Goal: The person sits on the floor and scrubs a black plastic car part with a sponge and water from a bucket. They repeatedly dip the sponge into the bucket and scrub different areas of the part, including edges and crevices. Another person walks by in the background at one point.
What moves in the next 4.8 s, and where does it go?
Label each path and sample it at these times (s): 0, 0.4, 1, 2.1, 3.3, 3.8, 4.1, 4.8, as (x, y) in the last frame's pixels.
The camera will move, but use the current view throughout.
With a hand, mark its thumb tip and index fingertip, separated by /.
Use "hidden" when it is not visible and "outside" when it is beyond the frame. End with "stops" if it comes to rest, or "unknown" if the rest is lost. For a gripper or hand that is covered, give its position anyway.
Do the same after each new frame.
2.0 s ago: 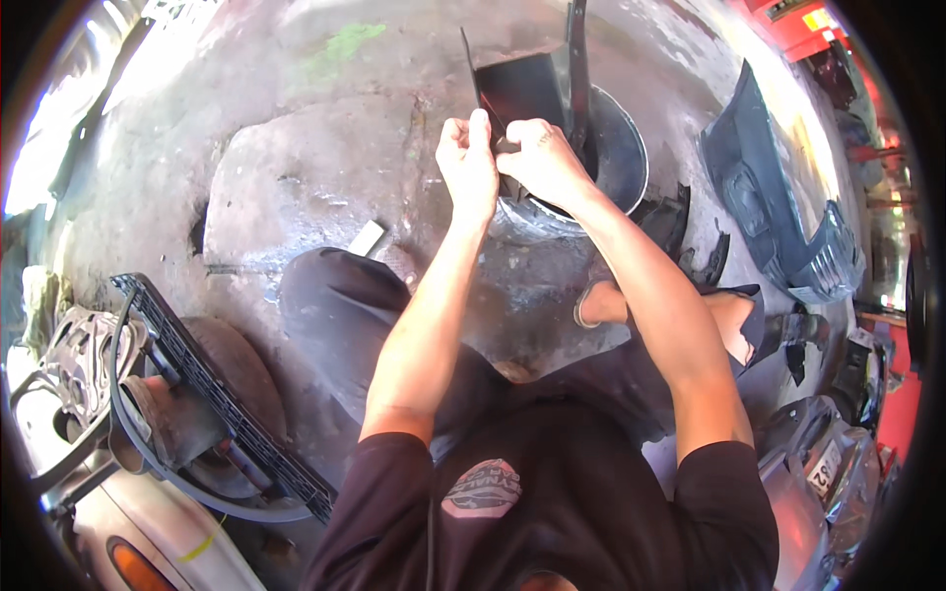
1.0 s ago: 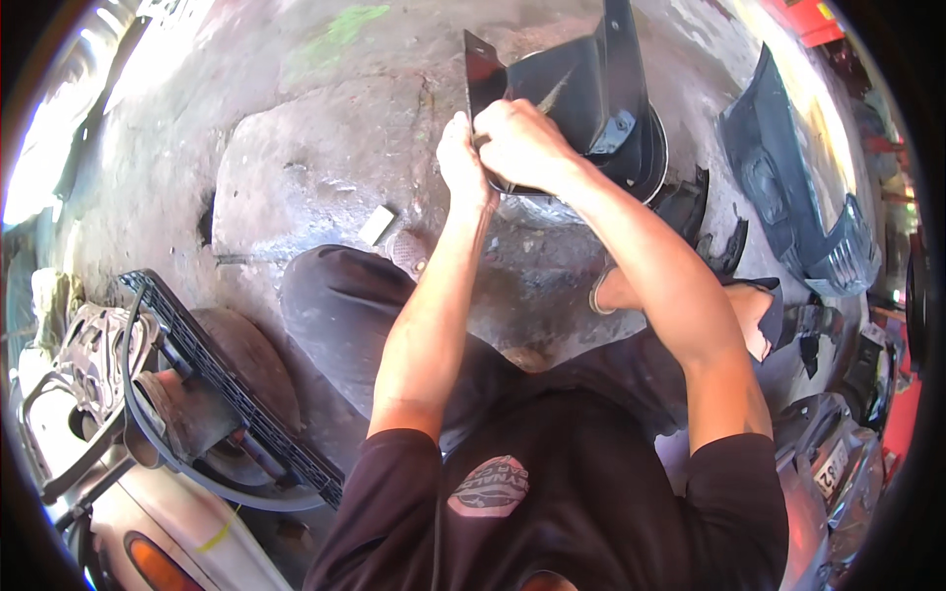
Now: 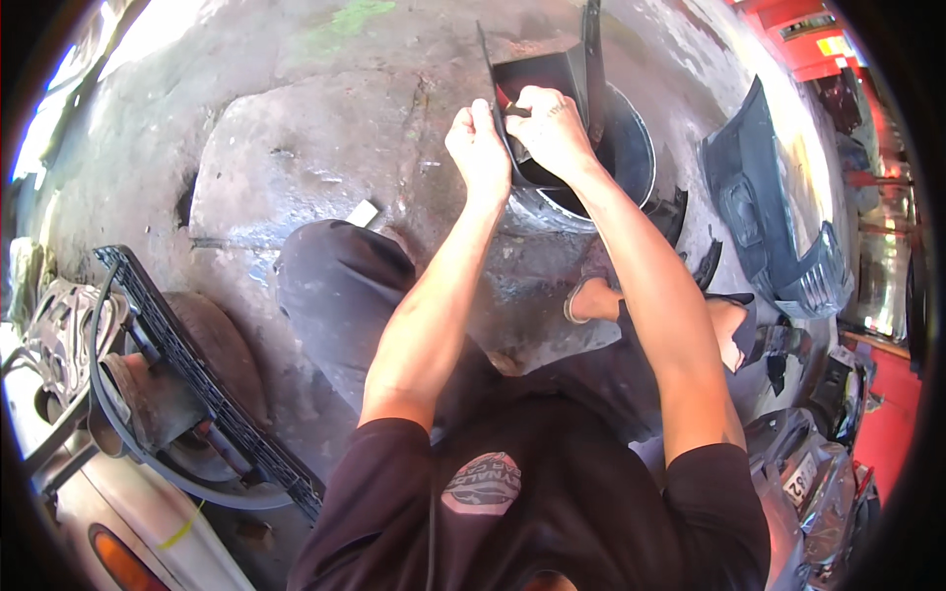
black plastic car part: (544, 98) (544, 111) (550, 117) (540, 116) (540, 109) (547, 109) (548, 108) (555, 110)
small dark sanding pad: (516, 111) (526, 92) hidden (575, 117) (579, 109) (581, 107) (582, 102) (583, 89)
left hand: (480, 102)/(494, 126) (471, 103)/(488, 119) (486, 103)/(486, 104) (513, 124)/(501, 107) (521, 136)/(501, 112) (527, 138)/(509, 110) (526, 143)/(510, 114) (527, 137)/(520, 115)
right hand: (514, 125)/(524, 120) (519, 102)/(532, 100) (556, 106)/(557, 98) (587, 116)/(587, 107) (574, 109)/(590, 107) (576, 102)/(591, 97) (571, 69)/(584, 67) (580, 103)/(591, 98)

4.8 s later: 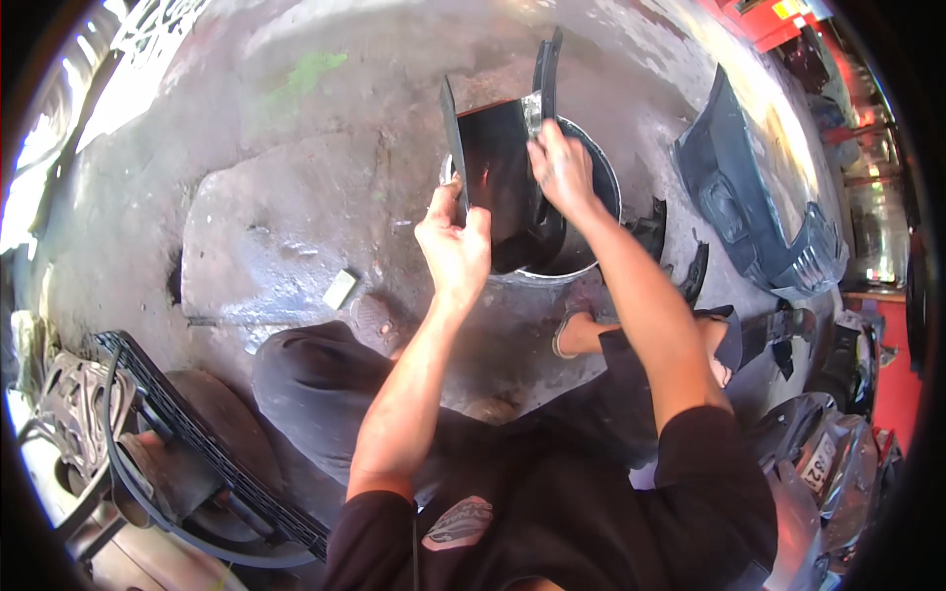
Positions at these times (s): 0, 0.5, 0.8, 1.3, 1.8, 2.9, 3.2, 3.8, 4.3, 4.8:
black plastic car part: (503, 170) (507, 176) (498, 175) (496, 174) (502, 176) (514, 178) (504, 172) (490, 165) (501, 180) (565, 160)
small dark sanding pad: (535, 130) (546, 159) (598, 123) (562, 157) (559, 196) hidden hidden hidden hidden hidden
left hand: (477, 206)/(468, 181) (472, 207)/(470, 185) (447, 200)/(441, 182) (439, 191)/(445, 191) (451, 194)/(459, 181) (509, 196)/(484, 162) (490, 191)/(467, 155) (492, 185)/(480, 183) (482, 183)/(472, 176) (532, 182)/(525, 173)
right hand: (534, 146)/(545, 138) (541, 170)/(555, 164) (571, 123)/(579, 124) (559, 166)/(569, 161) (559, 204)/(563, 192) (546, 173)/(544, 151) (526, 181)/(536, 175) (513, 171)/(504, 168) (520, 191)/(518, 191) (592, 147)/(586, 144)

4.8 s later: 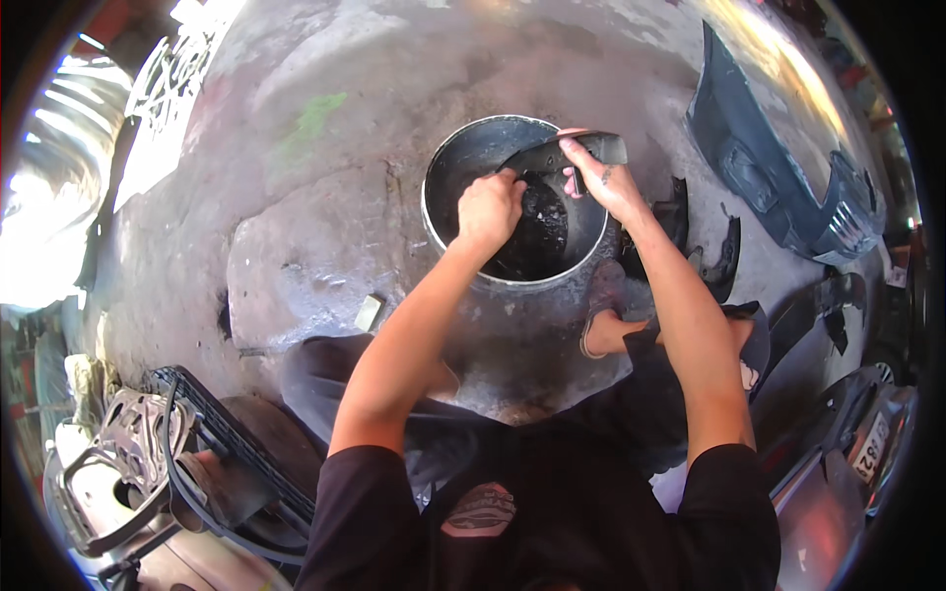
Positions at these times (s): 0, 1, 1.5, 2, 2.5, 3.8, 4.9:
black plastic car part: (544, 160) (534, 164) (522, 151) (539, 152) (552, 153) (512, 168) (507, 165)
left hand: (516, 189)/(510, 181) (514, 227)/(486, 174) (480, 201)/(481, 179) (496, 191)/(480, 177) (497, 178)/(468, 158) (457, 177)/(394, 175) (458, 180)/(397, 172)
right hand: (565, 142)/(562, 139) (585, 126)/(575, 116) (558, 114)/(552, 117) (633, 69)/(629, 90) (679, 51)/(661, 50) (579, 172)/(582, 174) (585, 184)/(587, 180)

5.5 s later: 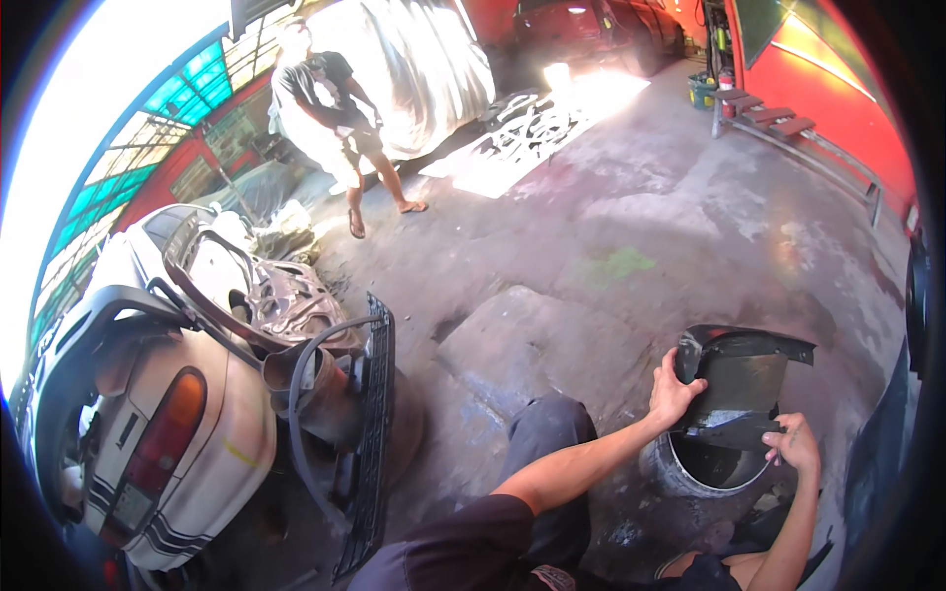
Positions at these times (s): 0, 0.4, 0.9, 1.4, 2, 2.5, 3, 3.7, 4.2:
black plastic car part: (736, 389) (743, 383) (738, 388) (727, 395) (722, 404) (722, 401) (738, 349) (725, 350) (735, 352)
left hand: (702, 381)/(671, 346) (705, 382)/(675, 350) (699, 382)/(672, 347) (690, 387)/(665, 351) (689, 388)/(668, 355) (686, 386)/(668, 355) (694, 370)/(663, 339) (708, 377)/(702, 363) (701, 388)/(688, 355)
right hand: (767, 439)/(768, 439) (775, 437)/(776, 435) (764, 443)/(765, 443) (746, 452)/(757, 436) (741, 459)/(747, 459) (739, 458)/(744, 453) (778, 413)/(780, 405) (790, 420)/(789, 412) (801, 424)/(798, 416)

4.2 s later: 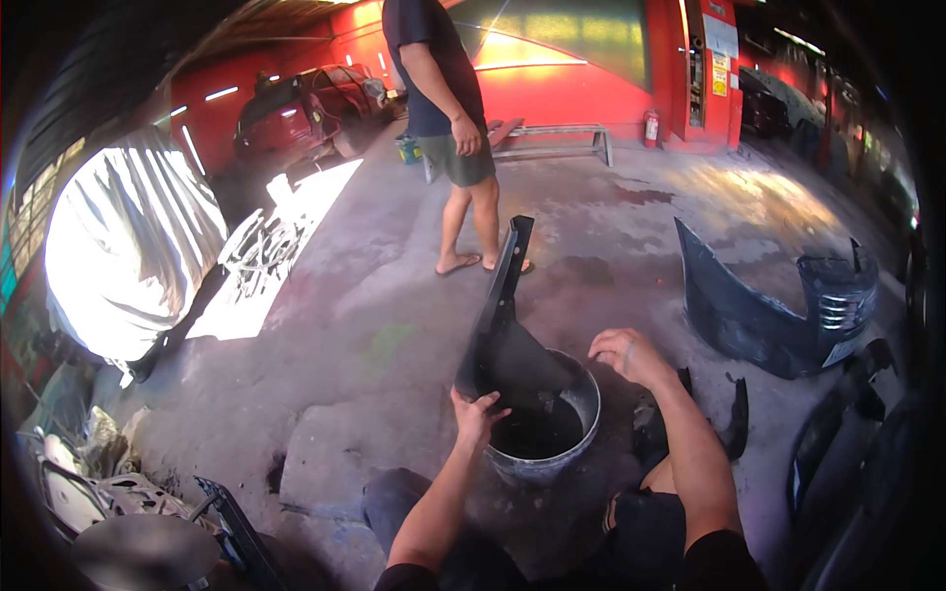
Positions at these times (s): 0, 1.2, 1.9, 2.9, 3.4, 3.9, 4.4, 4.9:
black plastic car part: (506, 352) (512, 352) (469, 339) (476, 364) (511, 354) (499, 377) (499, 377) (508, 375)
gray wet cloth: hidden hidden hidden hidden (523, 368) (513, 369) (529, 335) (531, 346)
left hand: (495, 396)/(468, 380) (491, 395)/(460, 382) (443, 379)/(423, 369) (444, 393)/(434, 398) (506, 388)/(460, 390) (492, 391)/(470, 387) (492, 396)/(484, 389) (492, 400)/(485, 392)
right hand: (601, 357)/(593, 354) (599, 367)/(590, 363) (568, 351)/(563, 336) (559, 458)/(553, 457) (532, 368)/(532, 353) (520, 360)/(523, 353) (509, 348)/(511, 335) (533, 336)/(531, 339)

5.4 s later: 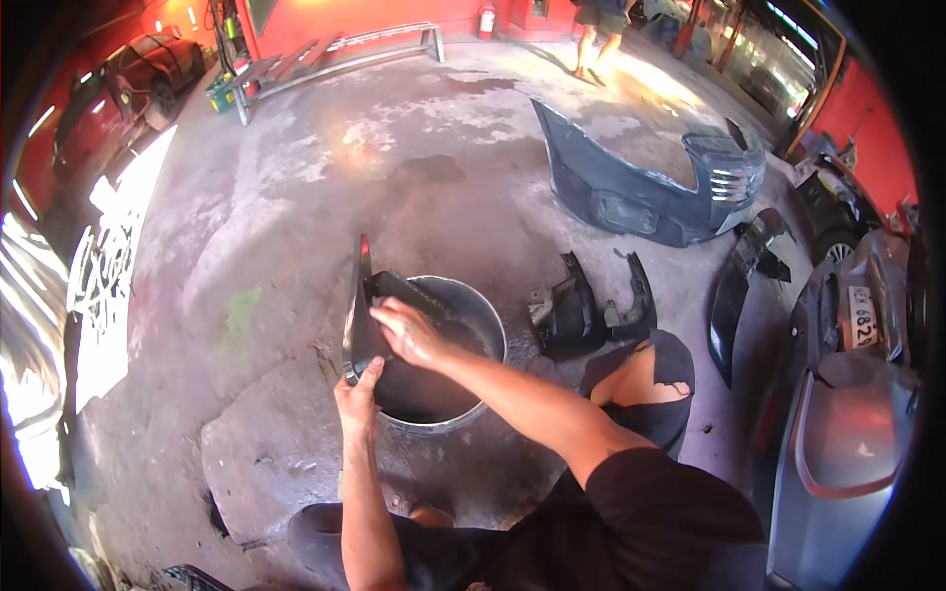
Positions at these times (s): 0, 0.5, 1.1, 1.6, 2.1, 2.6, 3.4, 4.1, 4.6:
black plastic car part: (375, 325) (373, 322) (380, 325) (389, 330) (383, 339) (388, 313) (366, 300) (424, 361) (383, 343)
gray wet cloth: hidden hidden (395, 313) (432, 307) (379, 287) (402, 315) (393, 319) (407, 296) (416, 280)
left hand: (375, 363)/(374, 360) (386, 361)/(378, 352) (393, 362)/(385, 354) (386, 360)/(381, 353) (392, 367)/(380, 356) (402, 361)/(384, 341) (318, 386)/(367, 352) (389, 452)/(412, 394) (409, 452)/(387, 383)
right hand: (384, 325)/(375, 312) (379, 331)/(380, 322) (397, 316)/(399, 299) (433, 292)/(440, 280) (380, 292)/(380, 283) (419, 333)/(401, 327) (439, 377)/(428, 358) (455, 355)/(456, 352) (449, 292)/(432, 274)

